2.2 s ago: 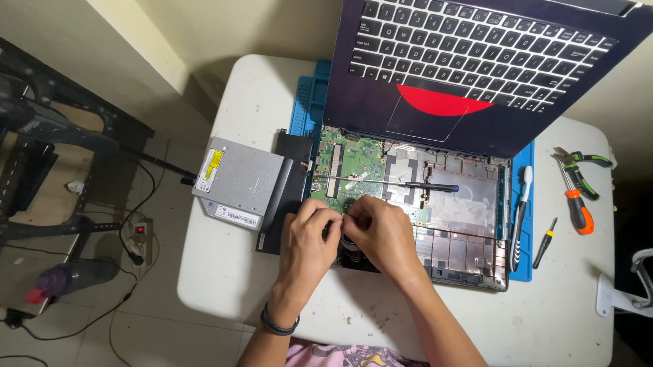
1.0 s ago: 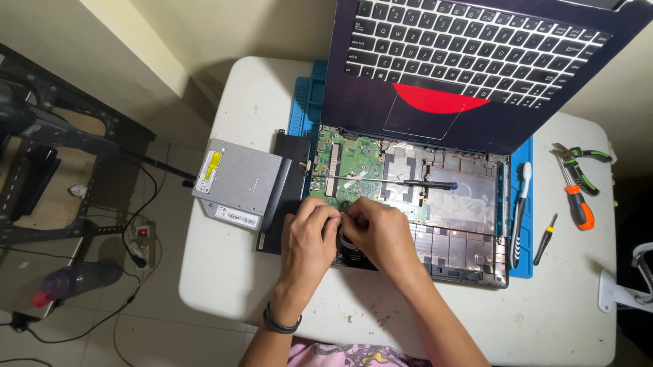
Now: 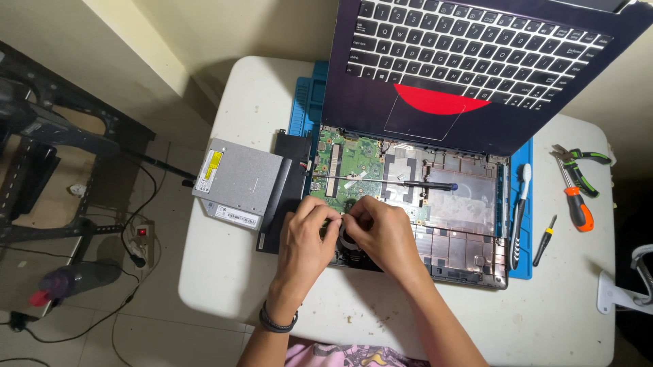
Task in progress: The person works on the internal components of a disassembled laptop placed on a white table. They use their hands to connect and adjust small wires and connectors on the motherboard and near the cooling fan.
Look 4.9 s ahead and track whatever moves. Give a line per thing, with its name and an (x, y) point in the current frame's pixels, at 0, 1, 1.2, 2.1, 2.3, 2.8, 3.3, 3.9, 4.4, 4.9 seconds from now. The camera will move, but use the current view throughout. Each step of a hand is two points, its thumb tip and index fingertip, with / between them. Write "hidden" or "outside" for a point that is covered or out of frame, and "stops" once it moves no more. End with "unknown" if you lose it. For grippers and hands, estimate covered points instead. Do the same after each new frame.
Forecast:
left hand: (336, 223)/(337, 224) (332, 213)/(335, 214) (332, 214)/(334, 214) (333, 217)/(332, 219) (328, 211)/(331, 216) (330, 208)/(336, 211) (325, 209)/(330, 206) (336, 217)/(343, 218) (341, 220)/(349, 225) (342, 224)/(348, 224)
right hand: (349, 219)/(351, 221) (354, 218)/(343, 211) (355, 217)/(348, 212) (356, 215)/(352, 213) (355, 212)/(348, 206) (347, 213)/(342, 202) (365, 249)/(365, 240) (352, 227)/(350, 221) (350, 228)/(351, 223) (349, 229)/(352, 228)

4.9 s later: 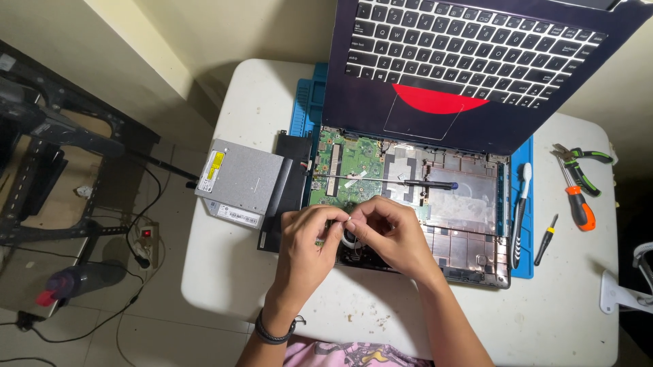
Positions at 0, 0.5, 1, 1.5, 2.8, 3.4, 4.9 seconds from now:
left hand: (342, 221)/(347, 222) (336, 215)/(337, 213) (337, 219)/(339, 216) (336, 221)/(337, 219) (337, 220)/(338, 216) stops

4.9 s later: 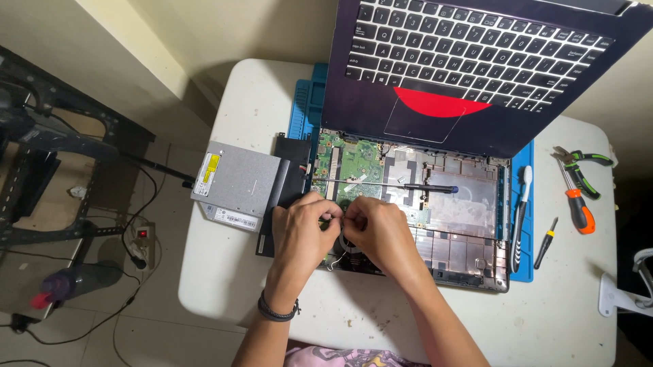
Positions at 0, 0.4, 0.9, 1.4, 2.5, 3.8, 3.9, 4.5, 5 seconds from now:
right hand: (348, 224)/(348, 223) (350, 225)/(348, 221) (352, 228)/(352, 228) (360, 221)/(354, 221) (370, 235)/(365, 229) (345, 222)/(345, 220) stops

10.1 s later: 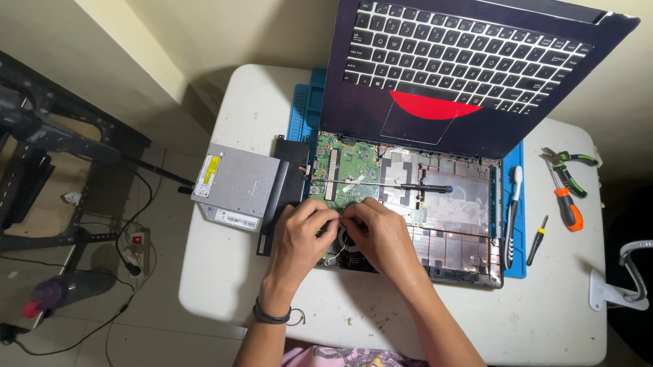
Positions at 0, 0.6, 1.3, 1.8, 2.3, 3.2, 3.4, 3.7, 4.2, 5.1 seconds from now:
thin fan cable with white connector: (341, 218) (342, 220) (342, 219) (345, 220) (343, 222) (344, 223) (344, 222) (345, 223) (363, 217) (383, 221)
left hand: (336, 219)/(337, 221) (334, 222)/(338, 222) (334, 221)/(338, 220) (339, 222)/(342, 223) (337, 222)/(340, 222) (339, 220)/(343, 219) (341, 220)/(342, 220) (341, 220)/(342, 219) (329, 229)/(332, 209) (330, 226)/(330, 199)
right hand: (349, 223)/(345, 221) (352, 222)/(345, 219) (348, 225)/(347, 222) (347, 230)/(349, 227) (346, 230)/(352, 221) (342, 232)/(345, 230) (348, 228)/(349, 228) (346, 232)/(349, 231) (362, 227)/(362, 217) (393, 223)/(392, 205)

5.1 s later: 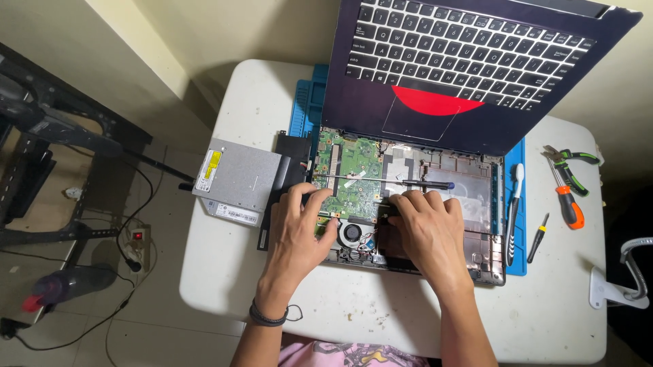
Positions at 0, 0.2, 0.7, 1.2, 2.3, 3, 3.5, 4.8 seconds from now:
thin fan cable with white connector: (385, 217) (385, 218) (385, 217) (386, 216) (381, 215) (363, 218) (356, 214) (348, 221)
left hand: (331, 221)/(331, 195) (333, 222)/(331, 193) (335, 222)/(329, 191) (335, 223)/(328, 188) (333, 219)/(330, 193) (342, 227)/(334, 206) (354, 221)/(352, 217) (342, 221)/(342, 222)
right hand: (394, 219)/(393, 201) (394, 215)/(394, 200) (397, 212)/(393, 195) (399, 212)/(394, 196) (387, 218)/(389, 213) (368, 213)/(365, 218) (361, 219)/(358, 208) (351, 224)/(354, 225)

